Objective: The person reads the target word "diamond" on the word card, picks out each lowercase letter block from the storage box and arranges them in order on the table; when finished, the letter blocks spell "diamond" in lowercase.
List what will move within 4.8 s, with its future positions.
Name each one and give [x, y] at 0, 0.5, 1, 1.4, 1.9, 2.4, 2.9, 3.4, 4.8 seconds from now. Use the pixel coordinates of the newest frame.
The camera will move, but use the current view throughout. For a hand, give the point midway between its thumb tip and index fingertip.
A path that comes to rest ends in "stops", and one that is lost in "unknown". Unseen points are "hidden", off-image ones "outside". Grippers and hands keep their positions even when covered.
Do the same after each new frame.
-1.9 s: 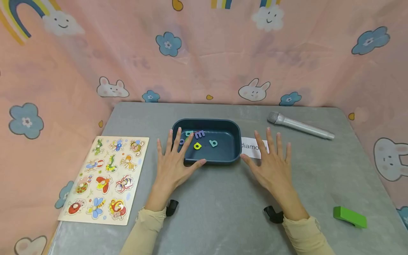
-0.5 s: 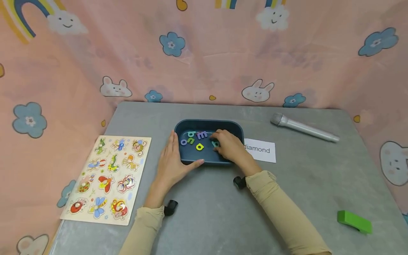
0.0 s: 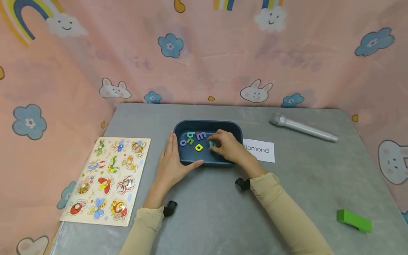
teal letter d block: [212, 145] [230, 148] [250, 158] [250, 171] [250, 171] hidden hidden hidden [250, 171]
right hand: [214, 144] [232, 146] [255, 156] [256, 167] [256, 168] [234, 148] [204, 142] [205, 140] [257, 164]

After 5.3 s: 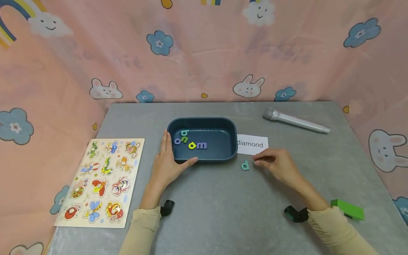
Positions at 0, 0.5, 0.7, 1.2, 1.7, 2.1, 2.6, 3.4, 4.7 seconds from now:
yellow letter a block: [192, 146] [192, 146] [192, 146] [192, 146] [192, 146] [192, 146] [192, 146] [192, 146] [240, 142]
right hand: [258, 161] [256, 163] [255, 162] [255, 156] [234, 139] [209, 142] [200, 144] [197, 147] [244, 143]

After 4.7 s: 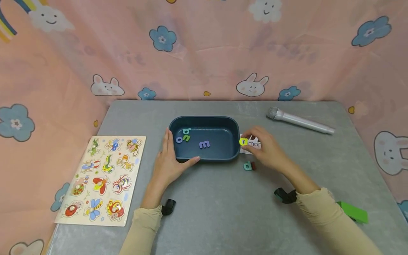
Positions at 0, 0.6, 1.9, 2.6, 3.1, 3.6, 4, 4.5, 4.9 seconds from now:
yellow letter a block: [244, 142] [262, 158] [261, 165] stops
purple letter m block: [205, 145] [205, 145] [205, 145] [205, 145] [204, 144] [206, 136] [216, 138] [251, 145] [270, 159]
right hand: [247, 143] [265, 160] [231, 141] [207, 145] [207, 144] [206, 138] [218, 138] [252, 146] [272, 160]

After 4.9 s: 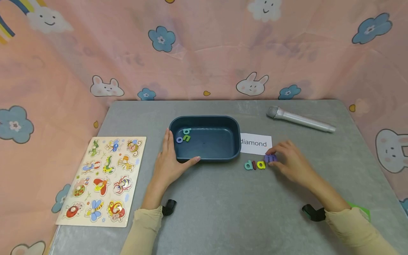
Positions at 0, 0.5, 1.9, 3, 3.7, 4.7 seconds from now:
purple letter o block: [180, 140] [180, 140] [180, 140] [183, 143] [199, 142] [234, 145]
right hand: [273, 159] [275, 165] [202, 144] [190, 147] [203, 144] [237, 147]

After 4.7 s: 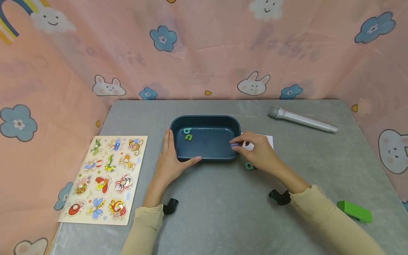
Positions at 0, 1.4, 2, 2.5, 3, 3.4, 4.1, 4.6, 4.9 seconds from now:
purple letter o block: [235, 145] [285, 164] stops
green letter n block: [189, 137] [189, 137] [189, 137] [189, 137] [189, 137] [189, 137] [189, 138] [193, 140] [199, 145]
right hand: [237, 146] [289, 161] [287, 161] [286, 157] [241, 137] [205, 140] [195, 141] [197, 143] [203, 146]

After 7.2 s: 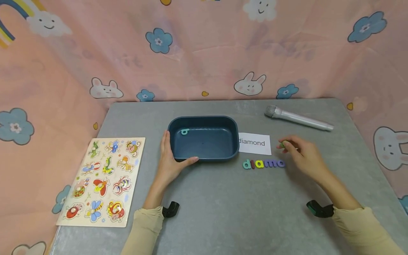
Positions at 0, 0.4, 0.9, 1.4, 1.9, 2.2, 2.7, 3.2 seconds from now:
green letter n block: [281, 145] [290, 153] [290, 162] stops
right hand: [285, 142] [294, 152] [294, 159] [294, 159] [288, 150] [259, 138] [203, 143] [191, 142]

